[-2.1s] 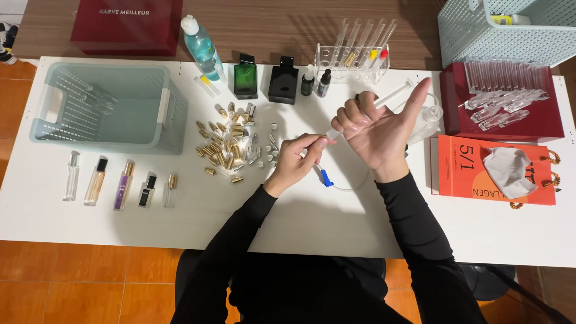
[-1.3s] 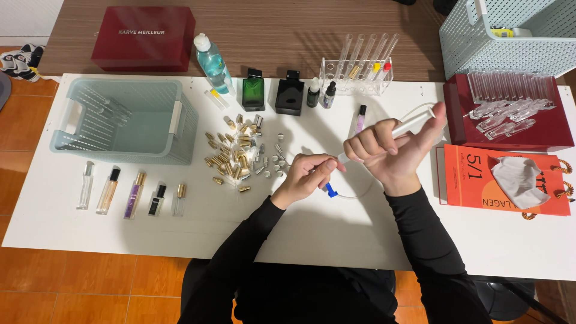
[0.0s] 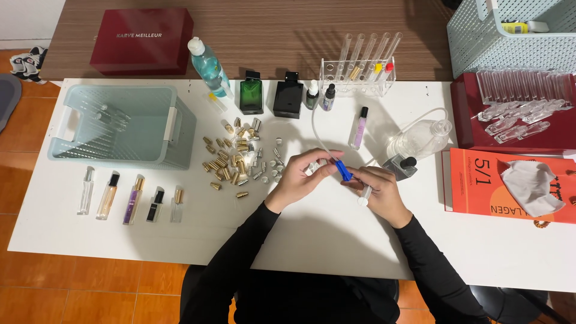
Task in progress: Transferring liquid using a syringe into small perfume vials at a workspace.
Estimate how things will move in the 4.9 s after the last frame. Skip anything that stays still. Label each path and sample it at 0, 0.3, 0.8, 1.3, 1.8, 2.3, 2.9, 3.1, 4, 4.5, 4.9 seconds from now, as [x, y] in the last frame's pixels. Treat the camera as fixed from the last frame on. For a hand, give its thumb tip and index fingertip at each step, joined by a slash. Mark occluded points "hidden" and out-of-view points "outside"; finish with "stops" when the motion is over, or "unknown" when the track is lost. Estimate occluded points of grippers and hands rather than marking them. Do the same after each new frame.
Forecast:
clear plastic syringe: [365, 193] [359, 195] [361, 196] [362, 194] [362, 194] [357, 192] [348, 177] [343, 182] [343, 176] [490, 129] [536, 116]
clear tubing with blue clamp: [343, 170] [340, 172] [340, 176] [342, 183] [343, 189] [343, 174] [342, 167] [338, 171] [328, 180] stops
small clear glass vial: [313, 167] [313, 167] [313, 167] hidden hidden hidden [311, 169] [312, 168] [318, 164] [320, 154] [323, 154]
left hand: [334, 169]/[335, 160] [334, 171]/[336, 164] [333, 173]/[334, 167] [334, 185]/[335, 179] [339, 190]/[340, 185] [337, 175]/[343, 169] [317, 184]/[312, 161] [318, 180]/[315, 163] [324, 172]/[318, 160] [325, 163]/[329, 144] [329, 165]/[331, 144]
right hand: [346, 186]/[345, 170] [341, 188]/[343, 165] [342, 187]/[343, 172] [340, 189]/[346, 181] [338, 197]/[349, 187] [346, 183]/[340, 169] [345, 181]/[342, 170] [340, 184]/[338, 173] [337, 179]/[340, 161] [461, 120]/[457, 113] outside/[540, 149]

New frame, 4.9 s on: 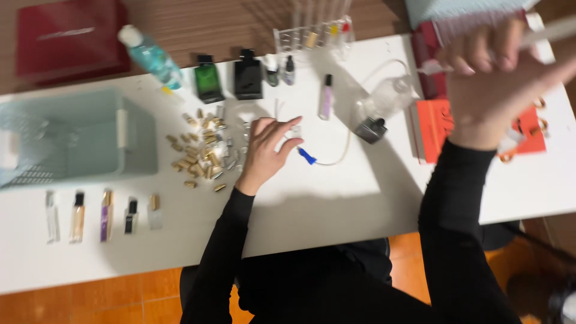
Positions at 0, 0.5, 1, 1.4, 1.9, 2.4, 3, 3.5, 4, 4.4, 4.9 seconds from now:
clear plastic syringe: [493, 52] [458, 48] [452, 46] [447, 47] [446, 47] [442, 50] [438, 51] [399, 63] [329, 107] [322, 113] [320, 115]
left hand: [304, 142]/[300, 120] [305, 145]/[301, 122] [303, 146]/[300, 123] [304, 147]/[300, 125] [305, 147]/[302, 125] [305, 147]/[301, 125] [305, 146]/[301, 125] [306, 148]/[302, 127] [309, 148]/[303, 127] [311, 150]/[302, 131] [310, 151]/[301, 133]
right hand: outside/[500, 85] [550, 30]/[478, 69] [530, 37]/[470, 69] [514, 29]/[465, 68] [495, 19]/[468, 64] [481, 19]/[467, 59] [477, 23]/[466, 61] [442, 37]/[421, 62] [344, 77]/[342, 93] [338, 83]/[336, 97] [330, 91]/[326, 93]

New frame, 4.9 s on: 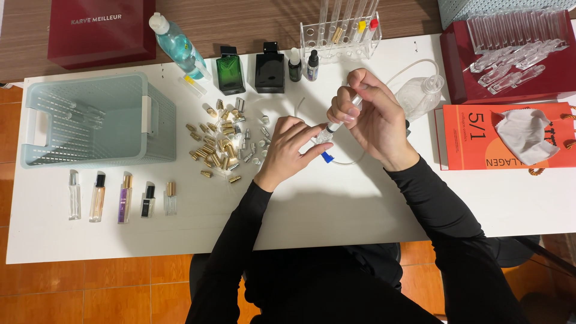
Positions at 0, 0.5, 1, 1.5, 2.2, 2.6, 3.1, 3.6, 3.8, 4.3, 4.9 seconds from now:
clear plastic syringe: [347, 112] [345, 112] [339, 113] [337, 111] [363, 128] [366, 126] [364, 127] [362, 127] [362, 128] [363, 123] [357, 136]
clear tubing with blue clamp: [327, 157] [327, 157] [327, 157] [327, 157] [327, 157] [327, 157] [327, 157] [327, 157] [327, 157] [340, 161] [332, 161]
small clear glass vial: [323, 137] [323, 137] [324, 137] [322, 132] [302, 135] [304, 129] [305, 131] hidden hidden hidden hidden
left hand: [331, 147]/[323, 128] [331, 147]/[324, 128] [331, 146]/[322, 130] [329, 142]/[320, 126] [308, 139]/[305, 128] [318, 139]/[308, 116] [323, 124]/[308, 117] [331, 114]/[309, 117] [328, 112]/[317, 107] [326, 121]/[326, 112] [326, 126]/[332, 119]
right hand: [360, 87]/[356, 89] [358, 87]/[356, 89] [354, 88]/[341, 93] [339, 111]/[335, 89] [372, 125]/[378, 117] [376, 121]/[380, 114] [374, 122]/[378, 114] [371, 123]/[375, 115] [372, 123]/[376, 115] [373, 127]/[368, 119] [351, 142]/[353, 128]

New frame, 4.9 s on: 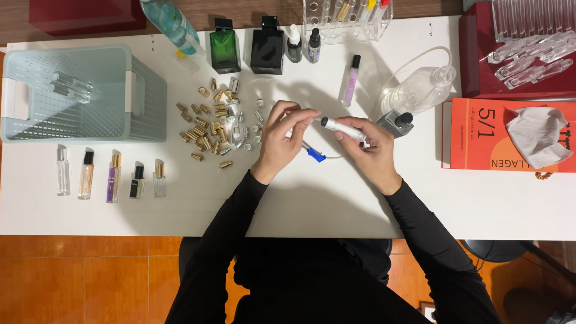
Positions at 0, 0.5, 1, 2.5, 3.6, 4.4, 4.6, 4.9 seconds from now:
clear plastic syringe: [344, 130] [346, 128] [345, 129] [344, 136] [346, 142] [403, 129] [404, 128] [408, 127]
clear tubing with blue clamp: [316, 155] [316, 158] [315, 156] [312, 152] [314, 154] [323, 139] [327, 131] [330, 131]
left hand: [310, 117]/[316, 110] [313, 120]/[318, 111] [309, 117]/[314, 112] [315, 126]/[317, 122] [314, 131]/[315, 128] [318, 136]/[330, 143] [324, 139]/[337, 131] [326, 140]/[337, 116]
right hand: [337, 135]/[341, 121] [340, 133]/[343, 120] [339, 135]/[342, 123] [336, 140]/[340, 128] [337, 146]/[343, 133] [401, 133]/[404, 123] [402, 132]/[405, 122] [407, 131]/[409, 121]

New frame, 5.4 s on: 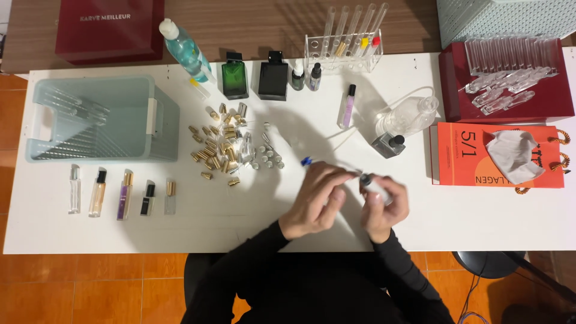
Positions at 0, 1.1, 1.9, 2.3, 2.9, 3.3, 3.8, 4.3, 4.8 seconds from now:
clear plastic syringe: [375, 187] [312, 175] [314, 181] [312, 186] [312, 196] [325, 178] [374, 181] [380, 137] [374, 143]
clear tubing with blue clamp: [307, 162] [284, 139] [279, 138] [278, 140] [279, 146] [283, 144] [299, 160] [347, 208] [340, 203]
left hand: [344, 196]/[351, 173] [291, 153]/[313, 164] [284, 142]/[304, 155] [280, 144]/[301, 157] [276, 151]/[300, 163] [288, 144]/[318, 146] [335, 168]/[358, 175] [333, 161]/[339, 146] [330, 163]/[333, 154]
right hand: [381, 192]/[383, 179] [320, 197]/[327, 198] [326, 211]/[332, 214] [325, 218]/[330, 219] [328, 226]/[336, 229] [350, 215]/[362, 217] [365, 192]/[360, 172] [389, 131]/[375, 132] [375, 141]/[368, 119]

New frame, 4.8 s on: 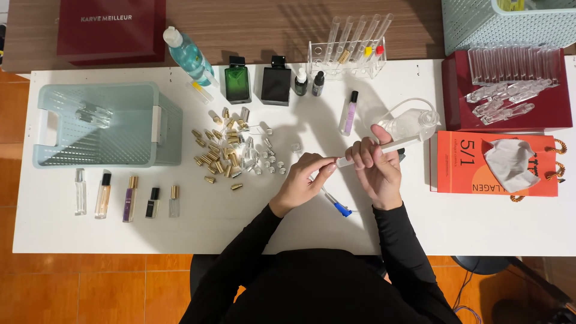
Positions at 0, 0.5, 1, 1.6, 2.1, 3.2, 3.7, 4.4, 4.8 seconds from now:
clear plastic syringe: [378, 150] [378, 152] [378, 156] [379, 157] [377, 157] [371, 164] [390, 165] [339, 184] [346, 176]
clear tubing with blue clamp: [342, 209] [344, 211] [339, 209] [339, 208] [338, 208] [337, 210] [334, 214] [311, 183] [315, 162]
left hand: [333, 168]/[336, 160] [335, 168]/[336, 163] [334, 167]/[334, 164] [336, 169]/[335, 166] [335, 169]/[337, 166] [335, 171]/[337, 172] [334, 175]/[336, 177] [263, 142]/[273, 140] [296, 151]/[296, 131]
right hand: [378, 149]/[373, 126] [378, 148]/[373, 139] [438, 158]/[385, 166] [433, 145]/[394, 171] [423, 143]/[394, 169] [410, 149]/[390, 172] [432, 150]/[407, 175] [325, 197]/[320, 177] [326, 176]/[325, 169]

